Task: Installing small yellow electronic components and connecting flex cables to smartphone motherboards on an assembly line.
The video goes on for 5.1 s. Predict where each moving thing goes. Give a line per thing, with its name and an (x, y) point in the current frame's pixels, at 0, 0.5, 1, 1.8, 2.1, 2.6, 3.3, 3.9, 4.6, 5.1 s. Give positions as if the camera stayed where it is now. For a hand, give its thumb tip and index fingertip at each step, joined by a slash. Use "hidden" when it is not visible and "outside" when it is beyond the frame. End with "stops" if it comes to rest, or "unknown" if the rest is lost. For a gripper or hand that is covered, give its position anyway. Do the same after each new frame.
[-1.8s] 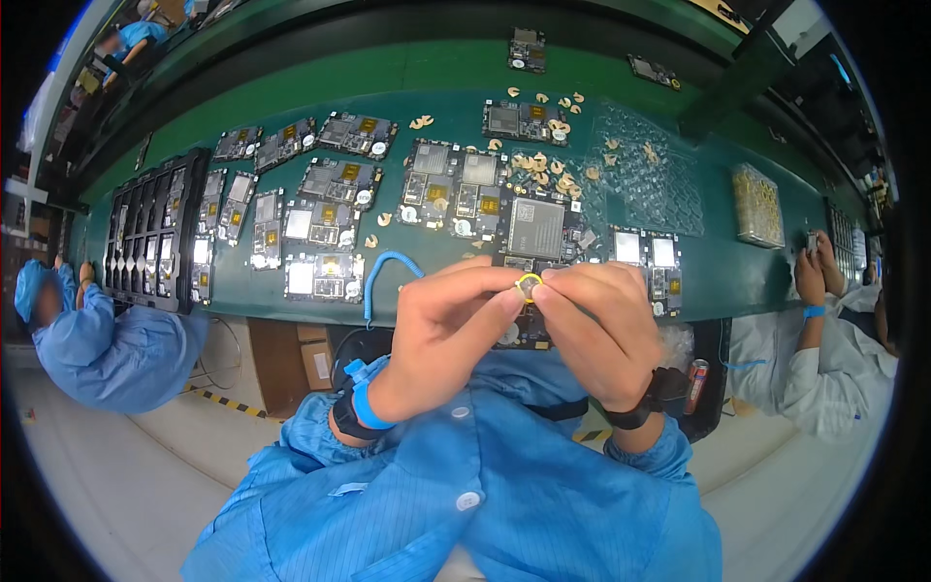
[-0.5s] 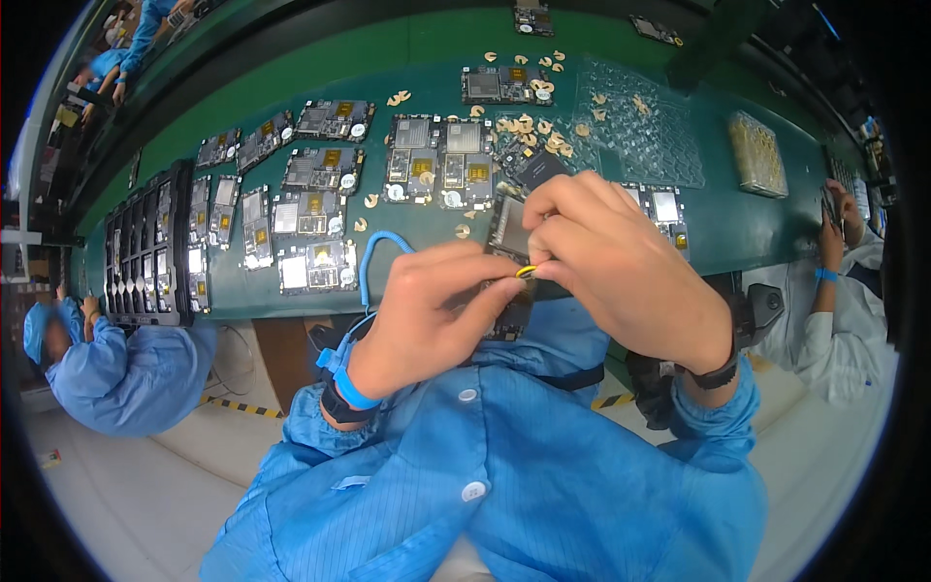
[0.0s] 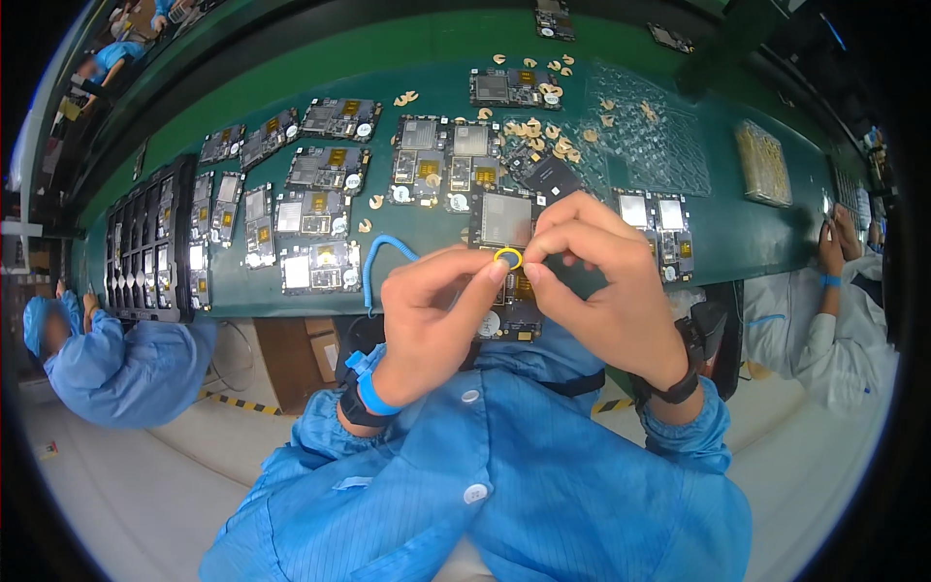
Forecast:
black smartphone motherboard: (506, 265) (508, 260) (515, 284) (470, 231) (434, 208) (424, 204) (435, 206) (441, 206) stops
yellow-rimmed coin cell: (508, 259) (515, 265) (498, 289) (467, 270) (483, 266) (454, 274) (438, 282) (438, 283) (445, 274) (482, 264)
left hand: (498, 273)/(507, 263) (509, 279)/(515, 267) (503, 310)/(507, 290) (489, 281)/(483, 256) (454, 261)/(450, 209) (444, 279)/(446, 217) (447, 285)/(451, 225) (453, 285)/(459, 226) (471, 286)/(462, 224) (462, 281)/(448, 227)
right hand: (536, 277)/(538, 261) (536, 281)/(538, 269) (546, 282)/(547, 266) (501, 271)/(507, 271) (523, 260)/(520, 259) (507, 277)/(509, 266) (503, 280)/(504, 271) (509, 283)/(507, 275) (509, 288)/(520, 287) (479, 286)/(511, 221)

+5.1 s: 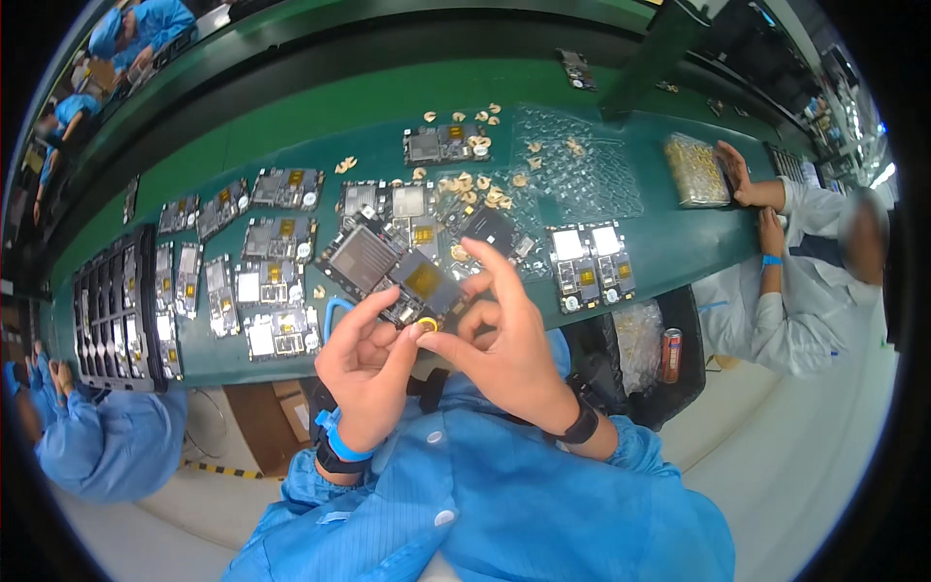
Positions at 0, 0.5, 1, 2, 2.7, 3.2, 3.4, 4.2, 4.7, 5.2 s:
black smartphone motherboard: (393, 276) (516, 78) (517, 46) (589, 56) stops
black smartphone motherboard: (577, 70) (577, 70) (577, 70) (666, 80) (550, 233) (476, 260) (471, 265) (520, 275) (464, 292) (451, 284)
yellow-rimmed coin cell: (428, 326) hidden hidden (587, 66) (587, 66) (587, 66) (587, 66) (587, 66) hidden hidden
yellow-rimmed coin cell: hidden hidden hidden hidden hidden hidden hidden (537, 306) (470, 319) (465, 311)
left hand: (415, 332)/(396, 285) (436, 266)/(428, 210) (443, 264)/(450, 241) (552, 250)/(549, 218) (578, 241)/(582, 218) (498, 267)/(503, 253) (483, 280)/(488, 264) (512, 303)/(522, 289) (456, 329)/(460, 313) (451, 321)/(450, 302)
right hand: (430, 337)/(453, 273) (508, 109)/(509, 102) (516, 77)/(535, 63) (658, 89)/(672, 82) (714, 192)/(715, 192) (711, 192)/(709, 187) (710, 191)/(710, 190) (554, 298)/(543, 286) (483, 323)/(476, 303) (477, 320)/(473, 304)

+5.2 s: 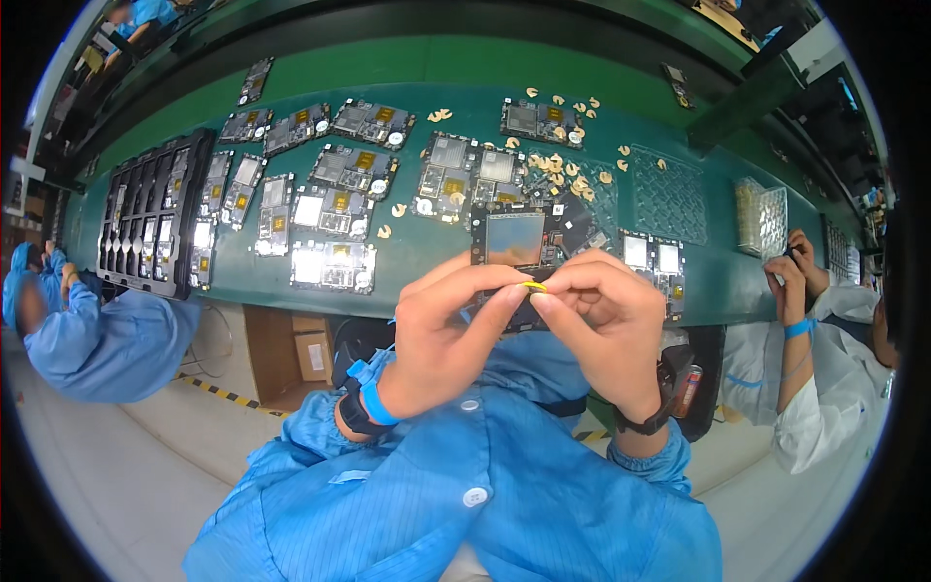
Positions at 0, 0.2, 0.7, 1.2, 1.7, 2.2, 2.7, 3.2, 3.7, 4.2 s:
black smartphone motherboard: (515, 262) (508, 260) (513, 260) (495, 265) (402, 242) (461, 229) (424, 213) (420, 228) (415, 233) (413, 240)
yellow-rimmed coin cell: (534, 288) (529, 288) (529, 287) (497, 289) (422, 259) (478, 261) (495, 284) (483, 276) stops
left hand: (517, 295)/(520, 276) (513, 290)/(516, 277) (517, 294)/(519, 276) (500, 305)/(505, 282) (431, 272)/(414, 247) (476, 278)/(464, 248) (441, 265)/(420, 208) (454, 287)/(433, 245) (455, 294)/(425, 252) (460, 301)/(429, 265)
right hand: (543, 300)/(545, 283) (550, 299)/(549, 279) (540, 301)/(541, 285) (519, 294)/(520, 280) (499, 255)/(493, 246) (488, 276)/(489, 268) (503, 289)/(500, 284) (492, 284)/(492, 279) (495, 285)/(495, 282) (485, 290)/(491, 286)

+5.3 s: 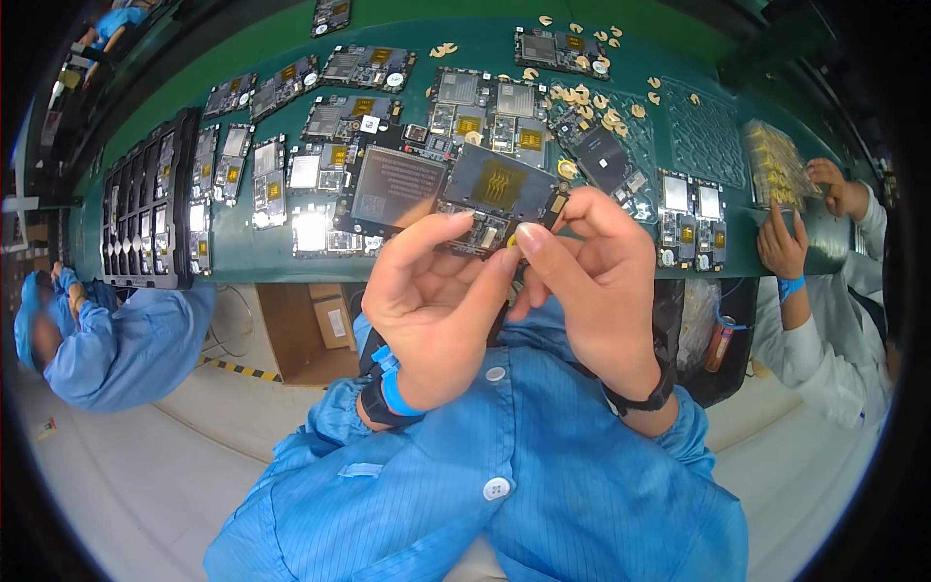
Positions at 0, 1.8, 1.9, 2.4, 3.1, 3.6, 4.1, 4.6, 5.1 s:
black smartphone motherboard: (451, 191) (474, 36) outside outside outside stops
black smartphone motherboard: (332, 13) (332, 13) (332, 13) (332, 13) outside outside outside outside (583, 66)
yellow-rimmed coin cell: (516, 242) (575, 136) (585, 123) (631, 61) outside stops
yellow-rimmed coin cell: hidden hidden hidden hidden hidden hidden hidden (786, 167) (596, 168)
left hand: (504, 260)/(461, 210) (523, 132)/(518, 68) (517, 105)/(510, 48) (384, 12)/outside outside (555, 15)/outside (539, 31)/(537, 15) (545, 22)/(549, 12) (582, 184)/(592, 155)
right hand: (524, 232)/(540, 236) (575, 114)/(561, 109) (597, 37)/(597, 47) outside outside (762, 131)/(764, 131) (773, 170)/(773, 165) (784, 169)/(785, 164) (617, 174)/(616, 151)

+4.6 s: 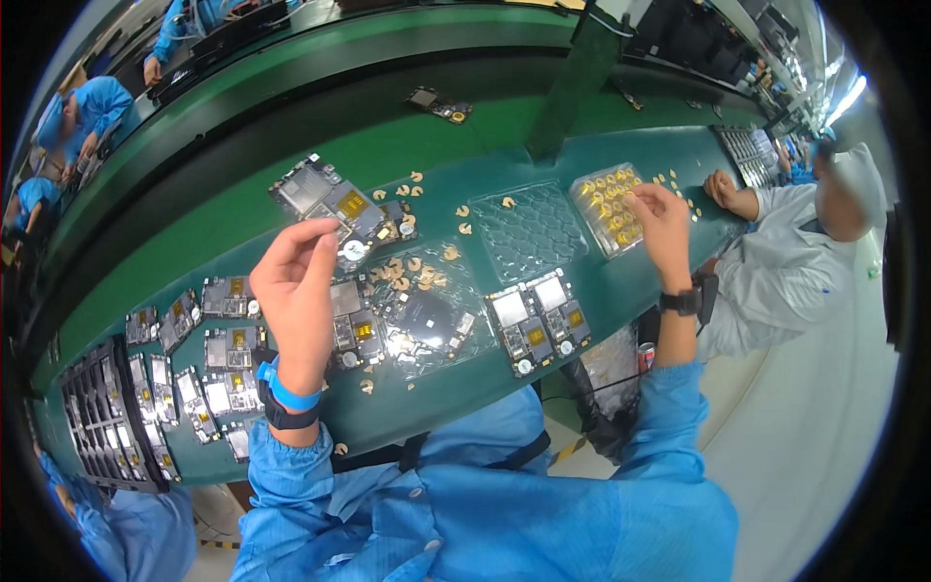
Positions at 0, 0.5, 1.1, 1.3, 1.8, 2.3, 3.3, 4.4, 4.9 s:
black smartphone motherboard: (332, 207) (325, 344) (298, 395) (305, 395) (321, 392) (319, 393) (242, 407) (267, 395) (265, 400)
yellow-rimmed coin cell: (628, 198) (380, 383) (355, 442) (355, 437) (360, 427) (346, 435) (276, 435) (329, 431) (325, 432)
left hand: (330, 238)/(331, 224) (382, 390)/(379, 369) (358, 427)/(346, 410) (359, 425)/(350, 412) (366, 424)/(357, 405) (359, 436)/(353, 410) (303, 433)/(277, 417) (321, 435)/(299, 396) (328, 438)/(301, 407)
right hand: (626, 202)/(626, 195) (405, 372)/(397, 355) (380, 435)/(363, 424) (384, 434)/(372, 421) (387, 421)/(381, 414) (377, 419)/(373, 410) (362, 363)/(365, 361) (345, 419)/(348, 413) (342, 422)/(345, 416)

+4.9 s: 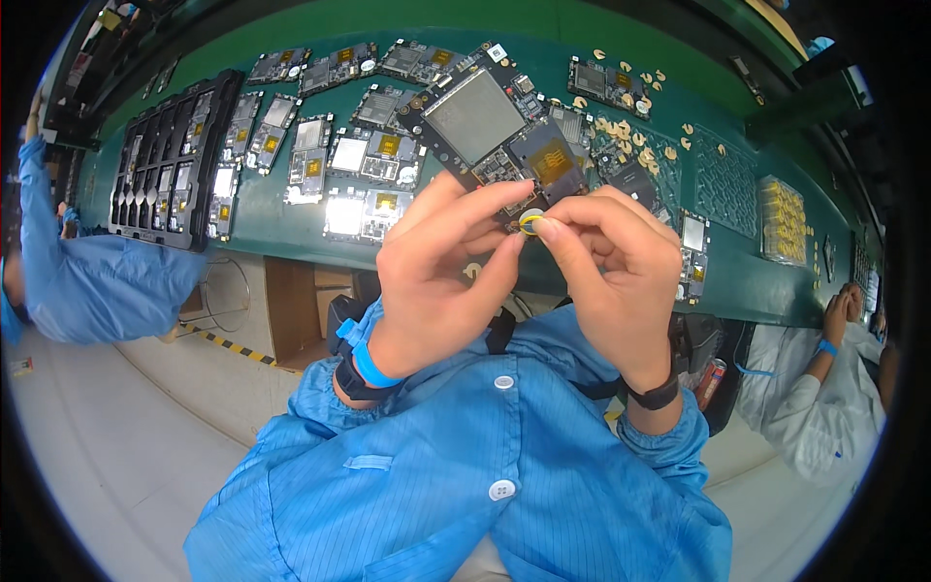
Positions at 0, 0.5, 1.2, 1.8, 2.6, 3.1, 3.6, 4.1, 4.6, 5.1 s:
black smartphone motherboard: (498, 141) (492, 142) (626, 0) (679, 29) (679, 29) (679, 29) (679, 29) (679, 29) hidden hidden
yellow-rimmed coin cell: (532, 224) (528, 217) (618, 26) (685, 45) (685, 45) (685, 45) (685, 45) hidden hidden hidden
yellow-rimmed coin cell: hidden hidden hidden hidden (654, 257) (609, 257) (603, 252) (637, 286) (676, 329) hidden
left hand: (509, 239)/(526, 179) (512, 232)/(518, 182) (562, 95)/(550, 37) (576, 183)/(582, 165) (635, 254)/(654, 234) (594, 259)/(608, 244) (598, 269)/(617, 238) (631, 304)/(649, 265) (657, 336)/(695, 312) (656, 339)/(697, 317)
right hand: (547, 226)/(553, 223) (539, 224)/(555, 223) (623, 31)/(621, 34) (770, 209)/(776, 215) (659, 275)/(662, 254) (622, 276)/(625, 259) (614, 269)/(623, 261) (718, 376)/(721, 378) (674, 339)/(676, 326) (669, 332)/(665, 328)

